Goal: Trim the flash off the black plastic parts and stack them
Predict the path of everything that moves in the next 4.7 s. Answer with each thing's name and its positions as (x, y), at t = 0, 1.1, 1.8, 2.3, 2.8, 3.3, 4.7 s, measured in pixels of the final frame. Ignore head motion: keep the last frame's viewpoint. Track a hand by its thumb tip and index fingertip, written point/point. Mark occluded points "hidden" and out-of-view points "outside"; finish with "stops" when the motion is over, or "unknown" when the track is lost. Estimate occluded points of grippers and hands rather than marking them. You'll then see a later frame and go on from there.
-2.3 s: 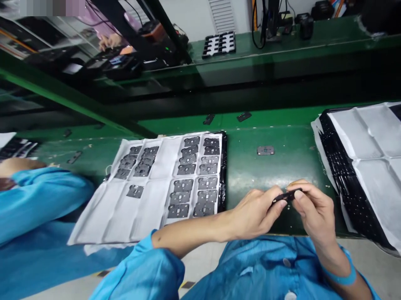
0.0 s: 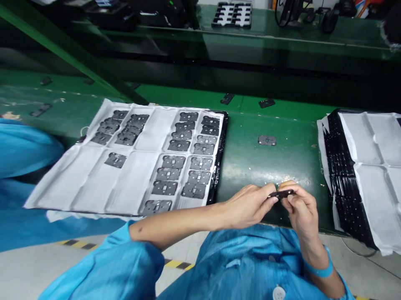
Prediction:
black plastic plate: (281, 194) (278, 196) (279, 194) (279, 194) (283, 184) (279, 186) (277, 194)
left hand: (276, 199)/(270, 204) (277, 201)/(271, 205) (267, 189)/(263, 201) (266, 194)/(263, 201) (265, 189)/(273, 179) (269, 182)/(278, 181) (272, 190)/(278, 189)
right hand: (288, 193)/(279, 195) (285, 200)/(278, 191) (283, 202)/(279, 205) (284, 200)/(280, 205) (288, 191)/(287, 197) (284, 192)/(282, 194) (284, 194)/(280, 187)

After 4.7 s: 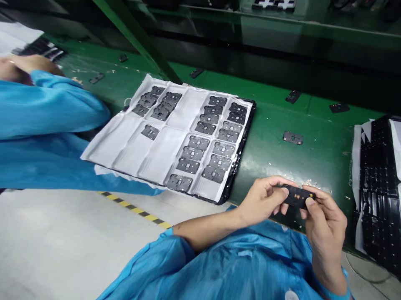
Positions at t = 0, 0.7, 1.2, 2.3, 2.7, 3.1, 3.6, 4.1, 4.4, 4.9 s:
black plastic plate: (298, 197) (296, 197) (296, 199) (282, 184) (271, 128) (271, 130) stops
black plastic plate: (293, 137) (293, 137) (293, 137) (293, 137) (293, 137) (293, 137) (297, 138) (325, 181) (328, 188) (363, 199)
black plastic plate: (293, 97) (293, 97) (293, 97) (293, 97) (293, 97) (293, 97) (293, 97) (293, 97) (293, 97) (359, 114)
left hand: (297, 191)/(300, 192) (296, 189)/(297, 193) (291, 193)/(299, 197) (276, 176)/(283, 178) (266, 124)/(268, 124) (287, 140)/(289, 132) (288, 144)/(293, 135) (307, 181)/(310, 178) (329, 123)/(319, 123) (333, 124)/(337, 119)
right hand: (306, 198)/(301, 190) (305, 196)/(297, 191) (305, 194)/(297, 191) (280, 200)/(275, 197) (297, 201)/(280, 194) (298, 195)/(287, 193) (312, 187)/(306, 182) (317, 179)/(319, 168) (324, 187)/(320, 185) (353, 199)/(351, 199)

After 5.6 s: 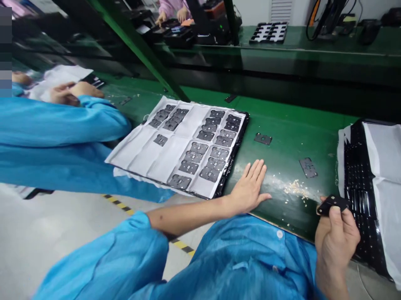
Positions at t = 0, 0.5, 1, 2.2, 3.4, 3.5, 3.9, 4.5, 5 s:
black plastic plate: (332, 206) (337, 207) (337, 207) (297, 192) (295, 191) stops
left hand: (275, 195)/(268, 168) (305, 162)/(304, 145) (287, 182)/(295, 172) (292, 193)/(290, 211) (289, 193)/(287, 212) (289, 193)/(286, 211) (288, 194)/(285, 211) stops
right hand: (334, 205)/(330, 206) (337, 208)/(334, 207) (334, 206)/(333, 205) (308, 191)/(302, 186) (305, 190)/(297, 189) stops

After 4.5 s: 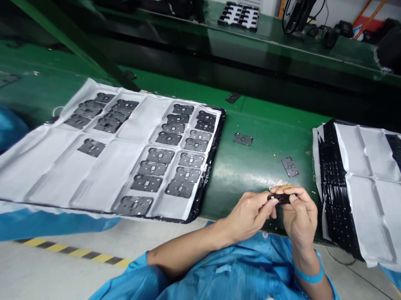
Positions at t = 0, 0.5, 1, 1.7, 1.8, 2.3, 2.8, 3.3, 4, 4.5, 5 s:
left hand: (276, 201)/(274, 219) (276, 201)/(274, 218) (275, 203)/(273, 219) (274, 203)/(272, 219) (274, 203)/(272, 219) (274, 203)/(271, 219) (274, 203)/(271, 220) (274, 205)/(270, 220) (272, 203)/(269, 219) (269, 197)/(268, 215) (265, 193)/(263, 212)
right hand: (290, 194)/(285, 196) (292, 194)/(285, 196) (292, 197)/(283, 198) (289, 197)/(283, 197) (290, 197)/(282, 197) (291, 196)/(282, 198) (291, 197)/(282, 199) (288, 197)/(281, 201) (287, 197)/(280, 198) (285, 197)/(278, 189) (280, 204)/(274, 212)

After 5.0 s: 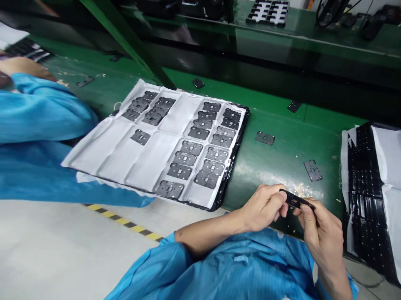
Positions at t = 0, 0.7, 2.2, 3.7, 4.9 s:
black plastic plate: (298, 201) (297, 200) (304, 193) (294, 198) (295, 200)
left hand: (287, 193)/(284, 212) (286, 197)/(278, 206) (283, 199)/(291, 187) (290, 192)/(292, 192) (288, 197)/(291, 207)
right hand: (303, 206)/(295, 213) (302, 206)/(296, 216) (308, 198)/(303, 210) (304, 200)/(302, 192) (306, 195)/(300, 197)

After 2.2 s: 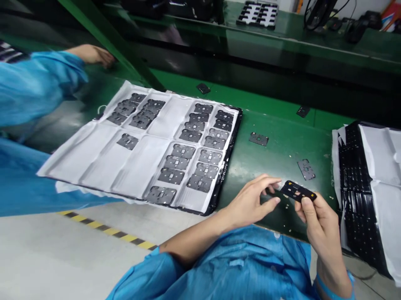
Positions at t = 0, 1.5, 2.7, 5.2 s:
black plastic plate: (298, 193) (290, 198) (289, 201) (282, 183)
left hand: (278, 199)/(285, 186) (284, 192)/(286, 192) (283, 197)/(286, 206) (272, 180)/(274, 172)
right hand: (302, 197)/(298, 209) (298, 199)/(296, 191) (300, 194)/(294, 196) unknown

